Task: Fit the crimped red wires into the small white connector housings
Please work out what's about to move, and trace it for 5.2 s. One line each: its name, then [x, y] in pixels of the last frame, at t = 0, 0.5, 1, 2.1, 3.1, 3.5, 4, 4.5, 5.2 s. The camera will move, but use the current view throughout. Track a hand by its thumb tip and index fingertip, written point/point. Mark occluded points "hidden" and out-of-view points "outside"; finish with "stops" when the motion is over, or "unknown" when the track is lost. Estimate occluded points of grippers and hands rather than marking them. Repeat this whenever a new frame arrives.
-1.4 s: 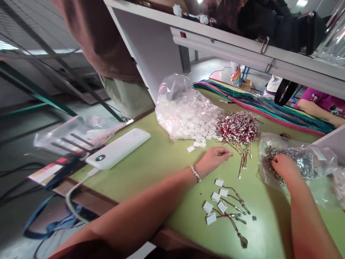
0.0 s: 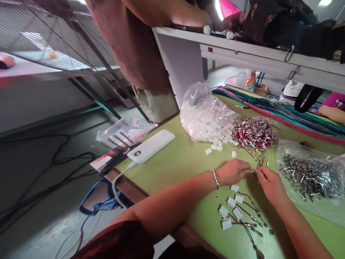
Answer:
white connector housing: [234, 154] [234, 154] [234, 154] [241, 156] [255, 171] [253, 171] [250, 166] [251, 170] [227, 198]
crimped red wire: [254, 171] [254, 167] [255, 174] [257, 170] [257, 172] [255, 173] [254, 170] [255, 173] [239, 204]
left hand: [251, 172]/[250, 176] [249, 165]/[251, 165] [250, 175]/[252, 177] [244, 154]/[245, 153] [254, 172]/[257, 172] [254, 172]/[255, 170] [253, 164]/[251, 165] [253, 166]/[251, 168] [243, 179]/[238, 182]
right hand: [255, 171]/[257, 180] [259, 168]/[261, 178] [257, 176]/[252, 178] [260, 167]/[257, 173] [257, 168]/[259, 180] [254, 170]/[257, 182] [255, 170]/[254, 178] [252, 172]/[255, 184] [257, 176]/[258, 181]

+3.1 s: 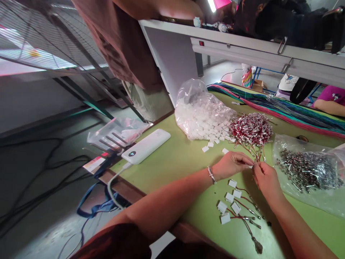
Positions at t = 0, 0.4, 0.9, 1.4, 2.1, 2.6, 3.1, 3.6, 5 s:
white connector housing: [251, 166] [249, 166] [246, 161] [247, 165] [224, 193] stops
crimped red wire: [254, 167] [252, 167] [251, 165] [252, 168] [236, 198] stops
crimped red wire: hidden hidden hidden hidden [254, 164] [247, 167] [252, 167] [248, 161] [251, 162]
left hand: [250, 167]/[253, 167] [250, 167]/[252, 165] [249, 159]/[247, 160] [249, 161]/[248, 163] [240, 174]/[235, 177] [246, 165]/[241, 173] [253, 180]/[249, 168] [245, 162]/[246, 164] [249, 163]/[249, 169]
right hand: [254, 163]/[256, 174] [250, 165]/[254, 177] [251, 165]/[251, 172] [249, 167]/[252, 178] [254, 170]/[255, 175] [248, 171]/[249, 177] [282, 161]/[281, 164] [286, 162]/[285, 165] [256, 162]/[253, 164]

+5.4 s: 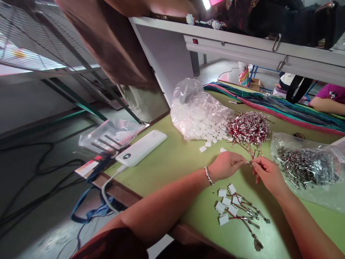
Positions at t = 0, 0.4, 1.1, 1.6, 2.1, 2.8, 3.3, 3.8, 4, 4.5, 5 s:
white connector housing: [223, 150] [223, 150] [224, 152] [225, 153] [240, 160] [242, 167] [242, 167] [238, 187] stops
crimped red wire: [249, 163] [248, 168] [247, 162] [250, 162] [248, 163] [247, 170] [248, 169] [247, 195] [250, 200] stops
crimped red wire: hidden hidden hidden hidden hidden hidden hidden hidden [254, 159] [251, 159] [246, 165]
left hand: [245, 162]/[245, 167] [243, 167]/[244, 170] [244, 160]/[248, 159] [225, 155]/[227, 153] [242, 164]/[243, 159] [246, 174]/[245, 169] [244, 173]/[245, 167] [211, 146]/[212, 145] [213, 147]/[214, 145] [212, 148]/[216, 149] [231, 152]/[233, 151]
right hand: [250, 164]/[250, 167] [247, 167]/[250, 173] [250, 166]/[243, 164] [252, 163]/[251, 167] [251, 164]/[249, 169] [247, 170]/[248, 176] [247, 168]/[249, 176] [244, 186]/[245, 193] [257, 163]/[256, 166] [259, 166]/[260, 170] [251, 168]/[252, 168]

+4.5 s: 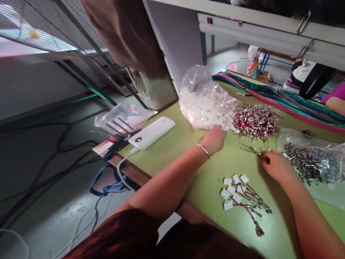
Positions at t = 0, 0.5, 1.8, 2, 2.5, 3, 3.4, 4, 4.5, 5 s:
white connector housing: hidden [236, 141] [248, 148] [248, 151] [248, 151] [248, 151] [251, 156] hidden hidden hidden
crimped red wire: [257, 153] [252, 158] [255, 151] [255, 153] [253, 156] [253, 156] [255, 154] [249, 152] [254, 151] [258, 152]
left hand: [219, 138]/[222, 139] [238, 143]/[240, 142] [251, 149]/[253, 146] [252, 152]/[249, 148] [251, 149]/[250, 148] [251, 148]/[250, 147] [256, 156]/[252, 155] [253, 156]/[254, 153] [248, 150]/[248, 155] [250, 151]/[253, 154]
right hand: [265, 160]/[265, 163] [257, 160]/[257, 161] [258, 154]/[258, 159] [257, 154]/[258, 161] [253, 158]/[255, 164] [256, 158]/[256, 163] [257, 158]/[254, 161] [255, 159]/[253, 162] [281, 152]/[284, 157] [269, 151]/[267, 153]

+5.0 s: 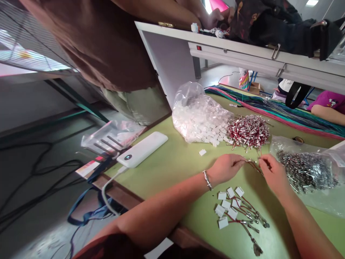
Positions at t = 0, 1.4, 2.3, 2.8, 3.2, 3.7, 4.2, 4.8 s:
crimped red wire: [251, 162] [235, 190] stops
crimped red wire: hidden [240, 162] [242, 161] [243, 163] [240, 161] [246, 162] [247, 165] [246, 162]
left hand: [243, 162]/[246, 164] [230, 154]/[227, 154] [234, 158]/[235, 160] [245, 157]/[244, 161] [237, 151]/[237, 156] [243, 160]/[243, 166] [243, 165]/[243, 169] [237, 158]/[238, 161]
right hand: [261, 160]/[259, 162] [263, 165]/[265, 173] [250, 163]/[248, 165] [245, 167]/[243, 171] [281, 164]/[282, 166] [269, 159]/[268, 161] [250, 169]/[250, 174] [256, 166]/[255, 171]

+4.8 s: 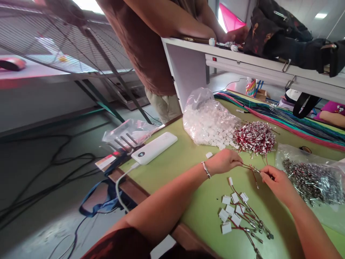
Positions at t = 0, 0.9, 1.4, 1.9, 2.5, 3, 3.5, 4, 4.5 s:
white connector housing: [209, 155] [230, 163] [243, 168] [247, 173] [247, 176] [242, 183] [237, 189] stops
crimped red wire: [250, 168] [244, 167] [249, 172] [252, 173] [251, 176] [248, 196] [248, 203] stops
crimped red wire: hidden hidden hidden hidden hidden [252, 172] [246, 168] stops
left hand: [242, 163]/[243, 167] [212, 156]/[216, 156] [247, 164]/[246, 164] [253, 171]/[246, 170] [253, 176]/[246, 175] [245, 189]/[243, 187] [243, 172]/[239, 176] [249, 161]/[246, 167] [244, 163]/[246, 168]
right hand: [261, 173]/[260, 178] [255, 174]/[252, 175] [252, 175]/[251, 180] [254, 176]/[254, 181] [254, 178]/[253, 185] [262, 168]/[261, 173] [253, 176]/[254, 182] [255, 171]/[254, 175] [285, 168]/[284, 172]

